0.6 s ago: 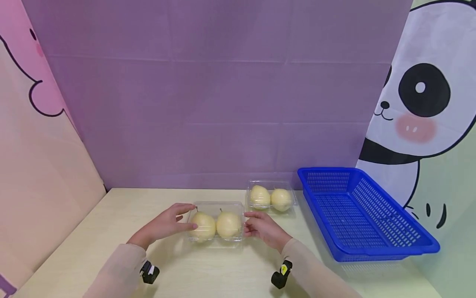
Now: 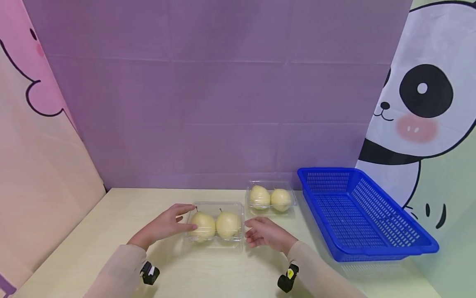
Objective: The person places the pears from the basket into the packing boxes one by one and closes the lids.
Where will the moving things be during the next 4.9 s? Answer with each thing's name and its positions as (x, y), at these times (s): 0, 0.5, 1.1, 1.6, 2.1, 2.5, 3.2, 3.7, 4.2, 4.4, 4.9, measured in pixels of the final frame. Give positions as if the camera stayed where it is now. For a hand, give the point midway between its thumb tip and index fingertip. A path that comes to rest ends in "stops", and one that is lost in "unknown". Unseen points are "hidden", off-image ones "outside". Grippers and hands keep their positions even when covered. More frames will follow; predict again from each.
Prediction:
left hand: (191, 215) (192, 214) (191, 214) (187, 211) (180, 218) (180, 226) stops
right hand: (238, 222) (236, 231) (233, 236) stops

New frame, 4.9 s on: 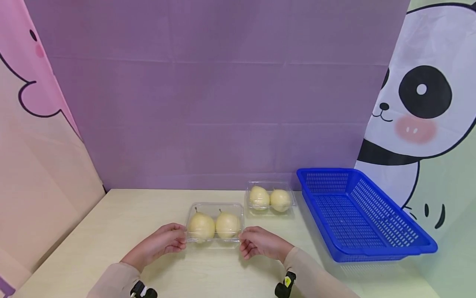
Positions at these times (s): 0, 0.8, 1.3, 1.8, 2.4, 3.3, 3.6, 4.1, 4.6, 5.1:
left hand: (182, 230) (181, 229) (182, 220) (192, 219) stops
right hand: (233, 237) (233, 237) (233, 237) (233, 237) (233, 237) (235, 219) (227, 219) (222, 224) stops

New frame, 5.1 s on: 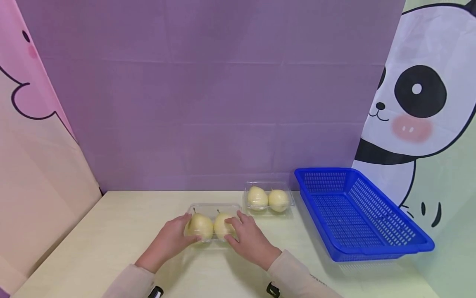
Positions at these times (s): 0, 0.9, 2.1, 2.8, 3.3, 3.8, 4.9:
clear plastic clamshell box with two pears: (213, 224) (214, 220) (215, 209) (216, 204) (217, 199) (217, 198) hidden
left hand: (191, 223) (191, 219) (193, 207) (194, 201) (196, 199) (197, 197) unknown
right hand: (220, 226) (220, 220) (219, 209) (218, 202) (219, 199) (219, 197) unknown

